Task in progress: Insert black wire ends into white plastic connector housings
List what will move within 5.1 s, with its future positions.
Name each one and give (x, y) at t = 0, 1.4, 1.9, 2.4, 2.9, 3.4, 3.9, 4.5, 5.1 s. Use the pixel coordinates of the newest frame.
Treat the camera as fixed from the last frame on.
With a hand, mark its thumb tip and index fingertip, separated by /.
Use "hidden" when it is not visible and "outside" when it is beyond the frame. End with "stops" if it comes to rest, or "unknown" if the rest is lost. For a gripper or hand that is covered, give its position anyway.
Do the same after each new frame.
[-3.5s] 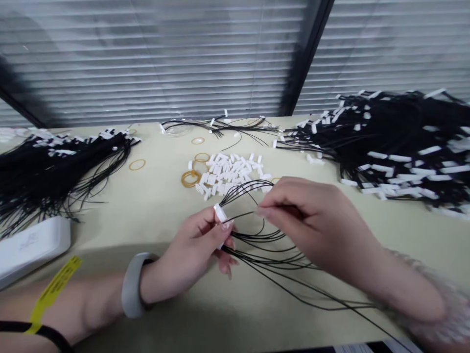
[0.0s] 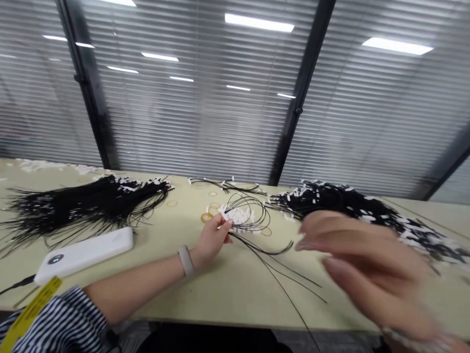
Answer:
black wire bundle with white connectors: (244, 222) (252, 238) (248, 232) (249, 237) (248, 242) (249, 248) (248, 245) (245, 239) (248, 237)
left hand: (234, 221)/(234, 228) (235, 233)/(236, 239) (235, 229)/(234, 235) (238, 230)/(237, 239) (238, 235)/(240, 244) (241, 238)/(241, 248) (239, 234)/(239, 243) stops
right hand: (304, 253)/(287, 247) (251, 239)/(246, 244) (270, 223)/(273, 227) unknown

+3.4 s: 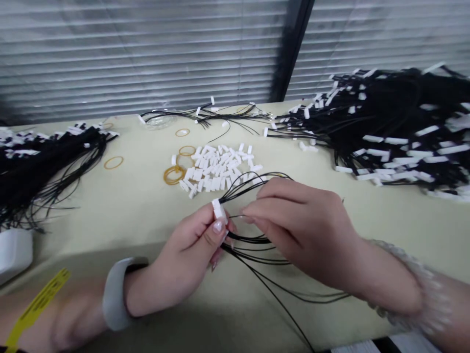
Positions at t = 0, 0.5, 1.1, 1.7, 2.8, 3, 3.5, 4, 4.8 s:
black wire bundle with white connectors: (247, 235) (245, 225) (239, 210) (242, 214) (246, 234) (246, 236) (246, 240) (243, 205) (245, 207)
left hand: (226, 218)/(232, 233) (222, 208)/(227, 223) (215, 201)/(220, 214) (216, 204)/(222, 218) (228, 224)/(229, 240) (229, 224)/(229, 243) (231, 227)/(230, 247) (211, 195)/(217, 209) (211, 193)/(215, 206)
right hand: (261, 214)/(252, 227) (266, 212)/(261, 216) (283, 208)/(291, 216) (271, 205)/(267, 206) (252, 225)/(276, 246) (250, 225)/(263, 244) (248, 230)/(251, 243) (273, 200)/(283, 215) (240, 227)/(245, 240)

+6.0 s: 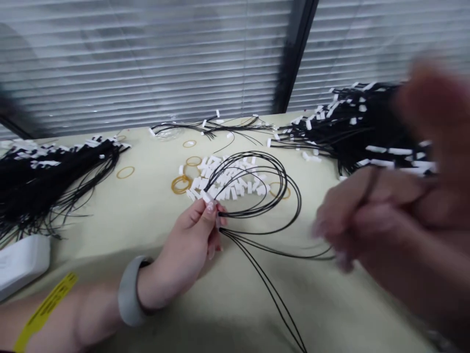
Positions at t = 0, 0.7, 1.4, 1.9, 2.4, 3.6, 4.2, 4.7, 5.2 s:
black wire bundle with white connectors: (250, 212) (251, 234) (252, 236) (255, 245) (250, 237) (245, 211) (252, 234) (255, 235) (256, 237)
left hand: (220, 201)/(223, 214) (231, 215)/(233, 230) (230, 216)/(234, 230) (239, 223)/(238, 242) (233, 216)/(233, 232) (214, 202)/(221, 214) (229, 215)/(233, 232) (231, 217)/(236, 233) (232, 218)/(237, 233)
right hand: (343, 186)/(334, 129) (269, 211)/(265, 222) (276, 214)/(265, 229) (259, 220)/(255, 234) (272, 223)/(257, 228) (326, 166)/(316, 150) (267, 220)/(261, 227) (270, 214)/(267, 228) (268, 213)/(284, 234)

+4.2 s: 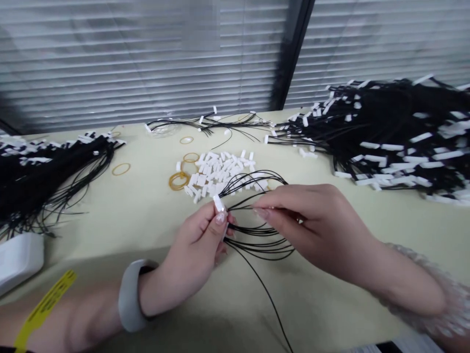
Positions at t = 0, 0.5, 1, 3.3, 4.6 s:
black wire bundle with white connectors: (251, 227) (253, 229) (255, 231) (243, 207) (255, 235)
left hand: (228, 210)/(232, 227) (230, 212)/(235, 227) (231, 213)/(236, 228) (216, 199)/(223, 213) (231, 216)/(236, 235)
right hand: (265, 213)/(260, 221) (268, 208)/(266, 222) (266, 207)/(282, 227) (311, 207)/(302, 160) (274, 209)/(279, 225)

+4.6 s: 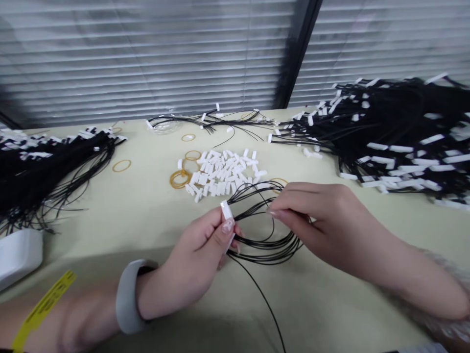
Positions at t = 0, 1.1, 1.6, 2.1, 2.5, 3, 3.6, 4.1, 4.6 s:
black wire bundle with white connectors: (258, 237) (262, 246) (260, 246) (255, 247) (255, 246) (255, 254) (255, 252) (250, 253) (252, 257)
left hand: (234, 218)/(238, 236) (240, 224)/(242, 243) (239, 223)/(240, 242) (241, 223)/(239, 245) (238, 223)/(238, 244) (242, 231)/(237, 254) (238, 220)/(235, 241) (232, 220)/(224, 244) (235, 222)/(226, 247)
right hand: (279, 211)/(284, 228) (283, 225)/(281, 242) (269, 221)/(266, 232) (258, 229)/(258, 242) (262, 230)/(257, 241) (259, 237)/(263, 249) (270, 236)/(268, 252) (268, 236)/(273, 252) (262, 244)/(276, 263)

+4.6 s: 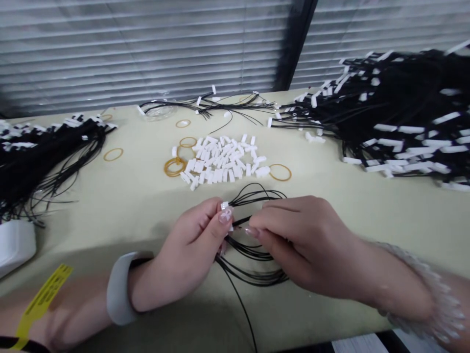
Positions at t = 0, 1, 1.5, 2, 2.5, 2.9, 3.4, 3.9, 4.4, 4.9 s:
black wire bundle with white connectors: (250, 245) (242, 249) (253, 202) (253, 214) (253, 230) (252, 230) (252, 232) (248, 240) (248, 243) (247, 247)
left hand: (231, 210)/(223, 236) (235, 207)/(223, 237) (227, 193)/(219, 219) (221, 189)/(223, 213) (225, 195)/(225, 218) (227, 197)/(225, 221) (228, 197)/(226, 221) (231, 201)/(223, 229) (231, 203)/(223, 232) (233, 204)/(225, 233)
right hand: (260, 232)/(275, 250) (254, 247)/(254, 246) (243, 284)/(212, 275) (349, 109)/(341, 107) (264, 210)/(270, 226) (268, 208)/(283, 229) (268, 211)/(279, 230) (251, 218)/(255, 232) (257, 225)/(255, 238) (249, 227)/(256, 236)

